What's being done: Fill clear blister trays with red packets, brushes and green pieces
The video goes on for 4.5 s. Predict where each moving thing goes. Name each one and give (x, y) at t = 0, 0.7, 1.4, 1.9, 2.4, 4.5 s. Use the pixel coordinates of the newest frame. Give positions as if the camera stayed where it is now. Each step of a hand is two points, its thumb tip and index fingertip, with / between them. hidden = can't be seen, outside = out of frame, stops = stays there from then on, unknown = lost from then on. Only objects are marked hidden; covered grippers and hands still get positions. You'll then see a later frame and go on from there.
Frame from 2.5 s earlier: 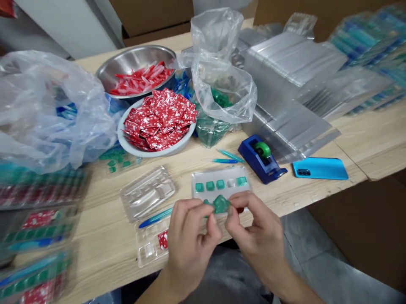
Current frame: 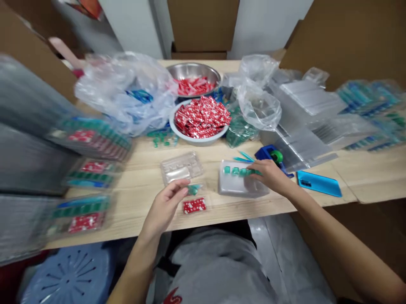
small green plastic piece: (251, 172) (264, 178) hidden hidden hidden hidden
left hand: (191, 187)/(190, 184) (290, 100)/(285, 100) unknown
right hand: (247, 173)/(243, 170) (326, 209)/(311, 206) unknown

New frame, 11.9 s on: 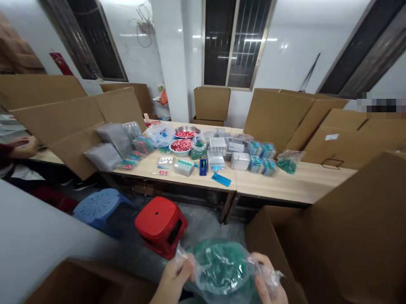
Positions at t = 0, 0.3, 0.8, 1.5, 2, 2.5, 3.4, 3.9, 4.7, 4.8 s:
clear bag of green pieces: (220, 269) (207, 193) (200, 129) (229, 112) (217, 120) (216, 133) stops
clear bag of small pale items: hidden hidden (204, 106) (209, 134) (204, 134) stops
left hand: (190, 256)/(187, 275) (183, 175)/(187, 188) (176, 113)/(180, 118) (209, 129)/(207, 128) (200, 130)/(199, 130) (200, 130)/(198, 129) (206, 123)/(211, 128) (209, 141)/(210, 141) (176, 184)/(176, 187) (176, 185)/(175, 188)
right hand: (252, 259)/(242, 242) (228, 190)/(220, 178) (211, 119)/(210, 124) (237, 95)/(234, 97) (222, 112)/(221, 116) (218, 127)/(217, 131) (200, 128)/(203, 126) (215, 131)/(210, 129) (201, 166)/(199, 167) (202, 163)/(200, 164)

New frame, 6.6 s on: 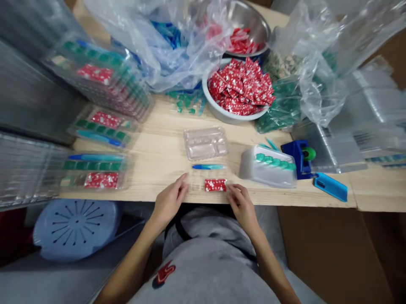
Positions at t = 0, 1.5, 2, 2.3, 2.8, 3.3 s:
small pale green strip: hidden hidden hidden (319, 31) (297, 104) (239, 153)
left hand: (185, 185)/(186, 177) (178, 147)/(182, 144) (176, 153)/(176, 151) (178, 153)/(177, 151) (243, 134)/(248, 131) (223, 154)/(226, 152)

